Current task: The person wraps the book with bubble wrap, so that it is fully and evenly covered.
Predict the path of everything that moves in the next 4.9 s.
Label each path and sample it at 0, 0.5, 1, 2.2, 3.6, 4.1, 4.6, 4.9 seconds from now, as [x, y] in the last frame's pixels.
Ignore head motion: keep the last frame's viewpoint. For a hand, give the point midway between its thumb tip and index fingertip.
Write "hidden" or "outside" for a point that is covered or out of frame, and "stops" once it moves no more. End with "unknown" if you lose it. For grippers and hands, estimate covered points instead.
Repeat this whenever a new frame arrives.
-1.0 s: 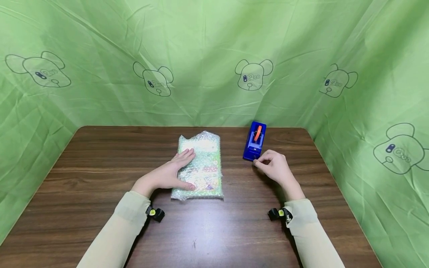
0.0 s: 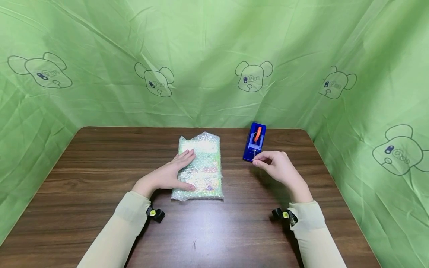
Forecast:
piece of clear tape: [255, 156] [255, 156] [252, 157] [242, 156] [209, 154] [208, 156] stops
right hand: [254, 163] [254, 162] [251, 162] [241, 160] [207, 159] [209, 160] stops

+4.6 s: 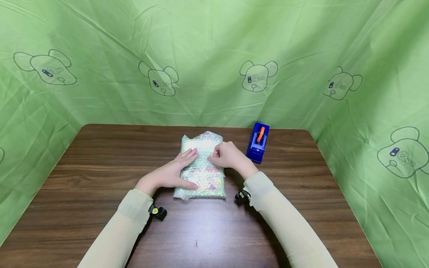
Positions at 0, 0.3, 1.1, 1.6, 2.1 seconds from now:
right hand: [211, 161] [210, 162] [217, 160] [218, 160] [221, 159]

